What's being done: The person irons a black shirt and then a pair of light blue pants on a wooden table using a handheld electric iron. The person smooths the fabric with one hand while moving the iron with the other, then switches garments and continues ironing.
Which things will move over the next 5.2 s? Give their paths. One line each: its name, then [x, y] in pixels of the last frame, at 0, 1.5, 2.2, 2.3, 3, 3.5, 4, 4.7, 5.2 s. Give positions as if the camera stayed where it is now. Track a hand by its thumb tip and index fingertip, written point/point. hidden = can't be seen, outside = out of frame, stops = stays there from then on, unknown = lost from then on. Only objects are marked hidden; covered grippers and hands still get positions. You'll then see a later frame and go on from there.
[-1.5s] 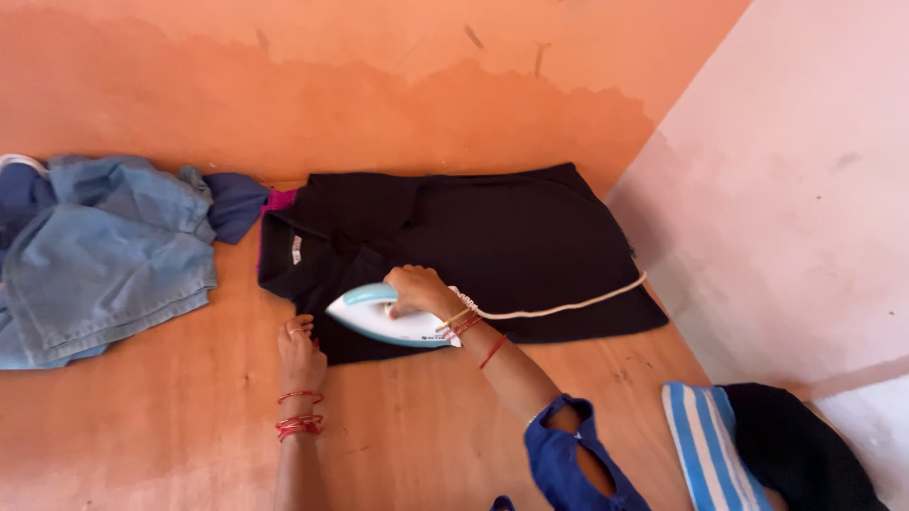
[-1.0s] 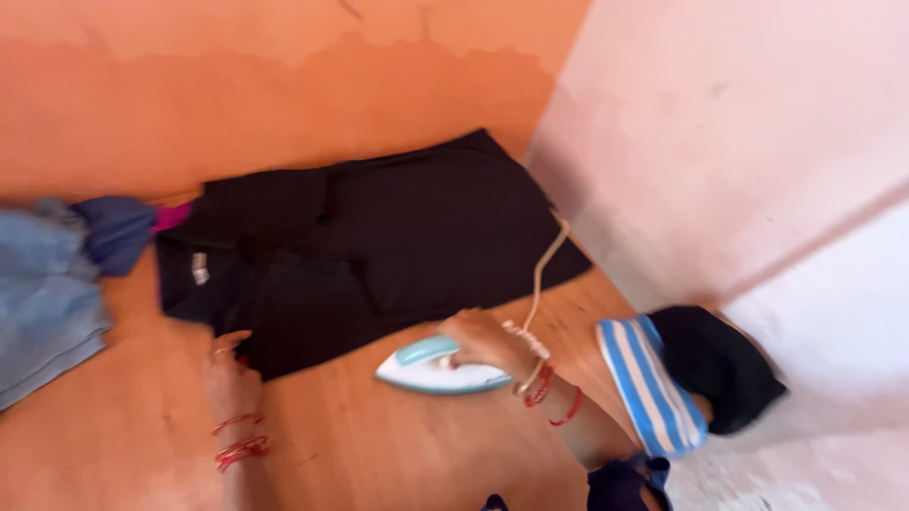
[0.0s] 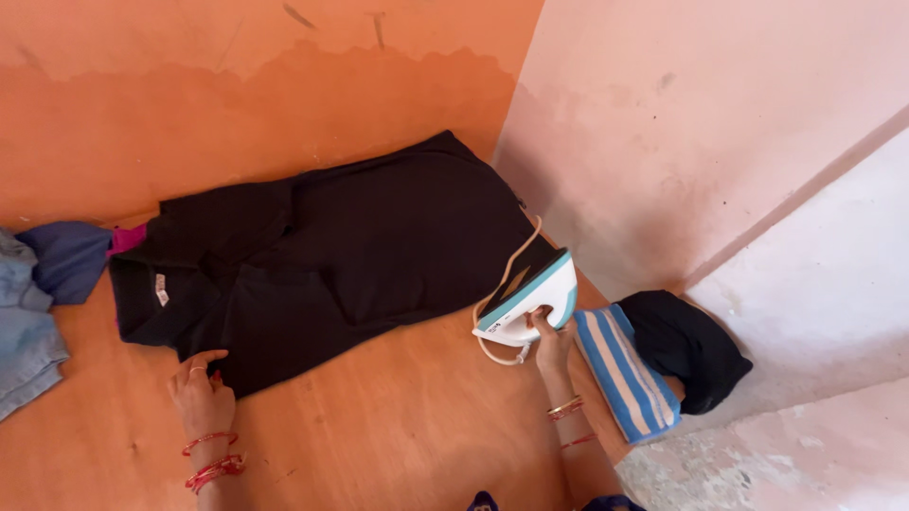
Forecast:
white and teal electric iron: [528, 298] [513, 345] stops
light blue drawstring pants: [24, 329] [24, 329] outside outside [107, 418] [116, 456] [129, 499] outside [253, 463]
left hand: [212, 384]/[223, 355] [164, 371]/[133, 362] [46, 338]/[17, 349] [90, 361]/[82, 362] [138, 373]/[112, 368] [55, 397]/[30, 405] [6, 483]/outside [18, 478]/outside outside/[171, 500]
right hand: [534, 309]/[535, 314] [261, 392]/[265, 361] [270, 375]/[277, 353] [275, 367]/[279, 346] [321, 484]/[301, 420] [506, 487]/[468, 505] [421, 466]/[409, 435] [361, 490]/[358, 478] [424, 388]/[409, 355]

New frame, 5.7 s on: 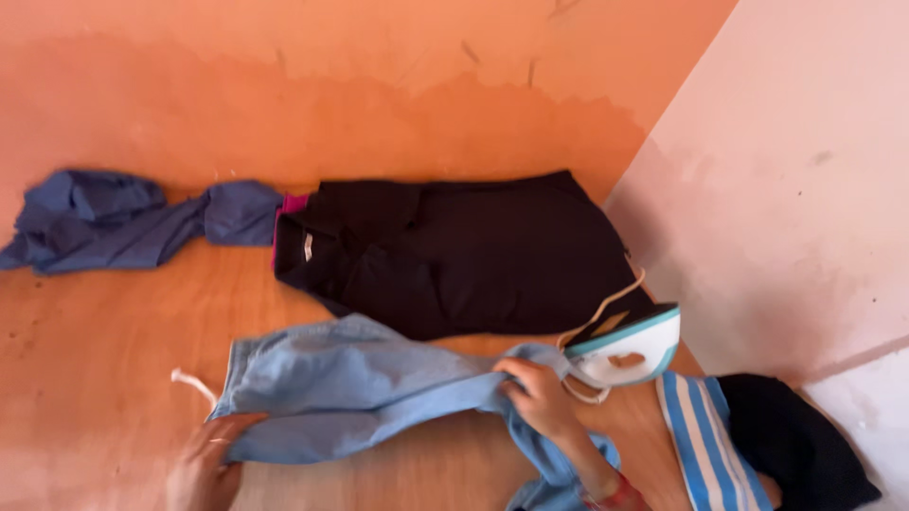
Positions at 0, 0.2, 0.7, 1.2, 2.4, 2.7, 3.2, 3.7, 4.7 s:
light blue drawstring pants: [369, 390] [371, 383] [328, 379] [352, 385] [287, 426] [339, 283] [301, 103] [328, 246] [373, 358]
left hand: [238, 446]/[256, 411] [175, 394]/[186, 375] [145, 269]/[116, 262] [213, 384]/[173, 364] [34, 395]/[27, 383] [68, 167]/[62, 143] [77, 144]/[71, 114] [106, 286]/[109, 273] [284, 337]/[268, 311]
right hand: [503, 379]/[500, 365] [522, 379]/[520, 351] [513, 289]/[509, 285] [438, 429]/[430, 389] [546, 391]/[535, 370] [544, 206]/[542, 211] [550, 139]/[541, 134] [495, 243]/[487, 234] [445, 453]/[438, 447]

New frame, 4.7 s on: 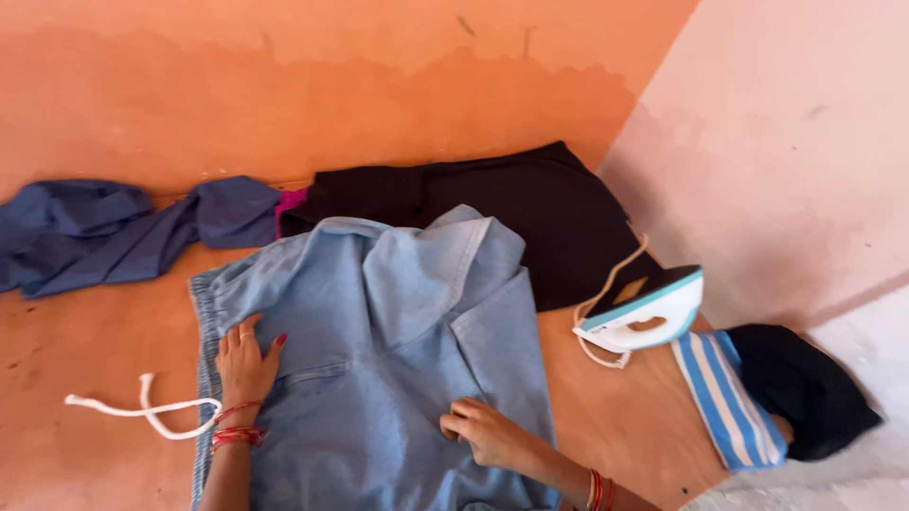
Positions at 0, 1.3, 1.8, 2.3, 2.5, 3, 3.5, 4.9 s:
light blue drawstring pants: [376, 355] [396, 341] [390, 346] [386, 358] [384, 359] [384, 372] [389, 390] [407, 303]
left hand: [279, 341]/[258, 315] [272, 339]/[257, 323] [268, 338]/[254, 322] [267, 340]/[254, 326] [270, 340]/[257, 324] [318, 351]/[313, 345] [325, 344]/[315, 342] [351, 248]/[354, 232]
right hand: [461, 444]/[453, 438] [602, 212]/[588, 206] [482, 281]/[491, 262] [473, 285]/[484, 258] [470, 271]/[475, 259] [465, 290]/[481, 261] [587, 310]/[592, 305] [686, 162]/[672, 136]

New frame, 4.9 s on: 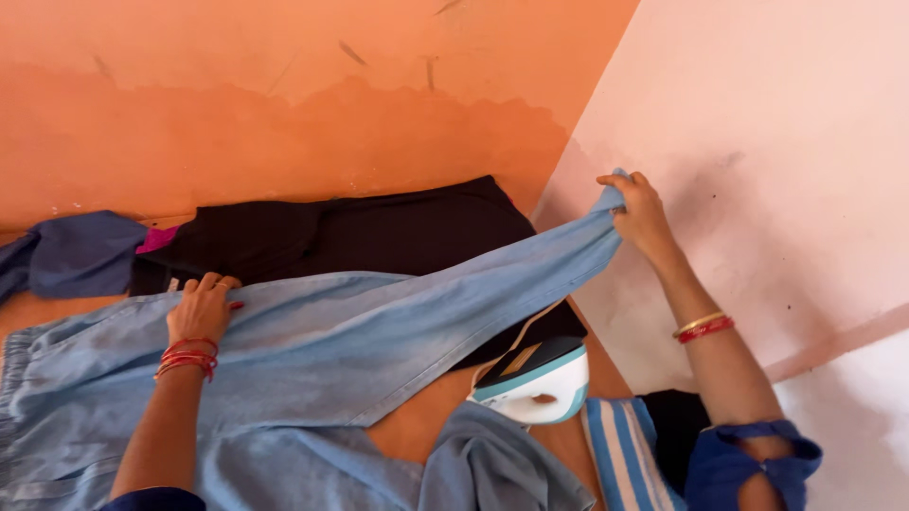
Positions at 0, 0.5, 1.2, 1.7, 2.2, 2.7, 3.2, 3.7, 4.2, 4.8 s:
white and teal electric iron: [534, 385] [534, 385] [534, 385] [534, 385] [534, 385] [534, 385] [534, 385] [534, 385] [545, 385] [395, 315]
light blue drawstring pants: [277, 376] [332, 302] [329, 333] [312, 334] [312, 322] [332, 327] [282, 338] [293, 344] [283, 347] [283, 347]
left hand: [233, 302]/[238, 282] [162, 214]/[165, 204] [171, 271]/[167, 261] [126, 291]/[108, 278] [115, 242]/[99, 230] [271, 286]/[248, 258] [121, 369]/[92, 365] [131, 359]/[129, 340] [226, 335]/[187, 301] [198, 347]/[144, 328]
right hand: [618, 212]/[602, 182] [684, 187]/[686, 158] [507, 302]/[488, 267] [509, 301]/[485, 264] [509, 303]/[485, 264] [508, 302]/[486, 265] [516, 308]/[497, 283] [652, 337]/[652, 320] [554, 411]/[563, 397] [390, 302]/[410, 262]

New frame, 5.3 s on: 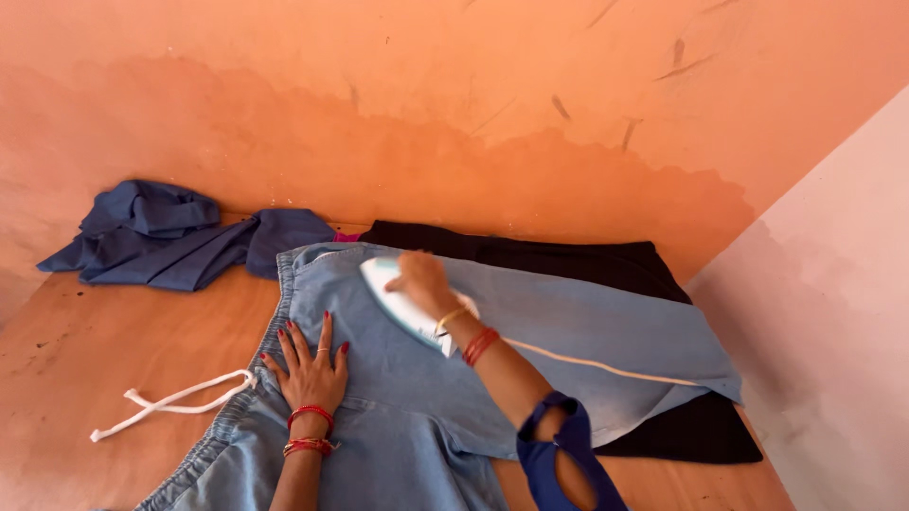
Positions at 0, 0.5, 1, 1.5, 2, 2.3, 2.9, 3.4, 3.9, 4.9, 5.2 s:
white and teal electric iron: [418, 302] [473, 309] [510, 319] [541, 308] [607, 363] [609, 369] [580, 316] [546, 293] [652, 333] [567, 285] [582, 321]
left hand: [343, 347]/[325, 315] [343, 347]/[326, 315] [340, 347]/[323, 315] [339, 346]/[320, 313] [326, 342]/[311, 309] [476, 306]/[474, 276] [476, 307]/[454, 281] [470, 305]/[441, 280] [467, 308]/[461, 282] [462, 309]/[459, 286] [459, 306]/[457, 284]
right hand: [385, 289]/[404, 277] [447, 292]/[466, 275] [480, 300]/[497, 285] [520, 287]/[538, 269] [590, 341]/[610, 334] [593, 345]/[613, 334] [566, 310]/[571, 294] [534, 276]/[545, 263] [646, 319]/[658, 309] [557, 271]/[566, 257] [581, 323]/[574, 305]

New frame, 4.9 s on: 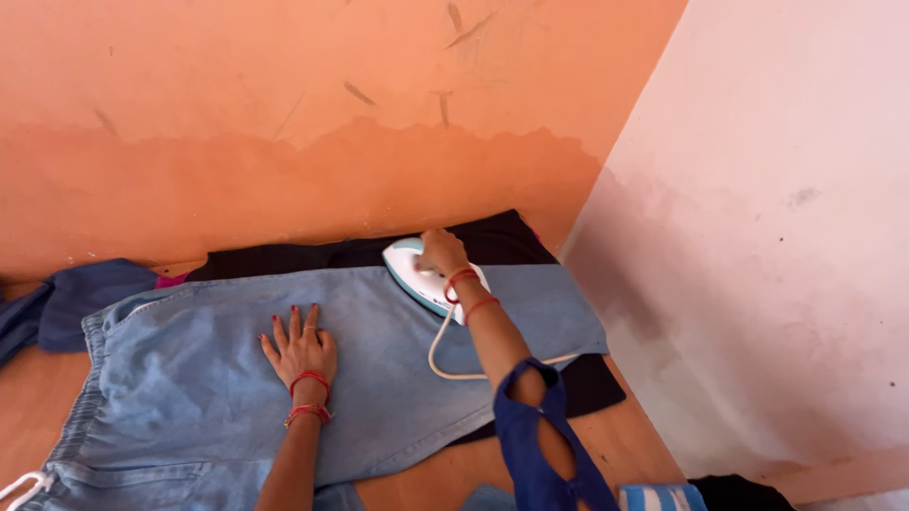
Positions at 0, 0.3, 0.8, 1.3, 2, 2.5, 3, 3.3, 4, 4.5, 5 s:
white and teal electric iron: [432, 280] [443, 317] [476, 372] [276, 442] [403, 436] [197, 436] [210, 406] [220, 415] [229, 433] [130, 403] [147, 390]
light blue drawstring pants: [249, 405] [249, 405] [249, 405] [249, 405] [238, 442] [236, 479] [216, 478] [222, 480] [289, 342] [282, 359] [268, 383]
left hand: [318, 333]/[312, 308] [314, 331]/[311, 307] [216, 416]/[196, 377] [142, 446]/[142, 403] [70, 453]/[33, 430] [79, 455]/[52, 463] [50, 474]/[36, 449] [48, 475]/[67, 437] [138, 380]/[106, 383] [84, 379]/[84, 388] [67, 404]/[57, 396]
right hand: [418, 266]/[426, 249] [443, 319]/[435, 300] [484, 379]/[471, 357] [266, 448]/[258, 417] [397, 435]/[398, 405] [186, 438]/[191, 401] [194, 405]/[202, 376] [210, 411]/[211, 381] [216, 435]/[224, 404] [87, 399]/[125, 355] [123, 377]/[127, 345]

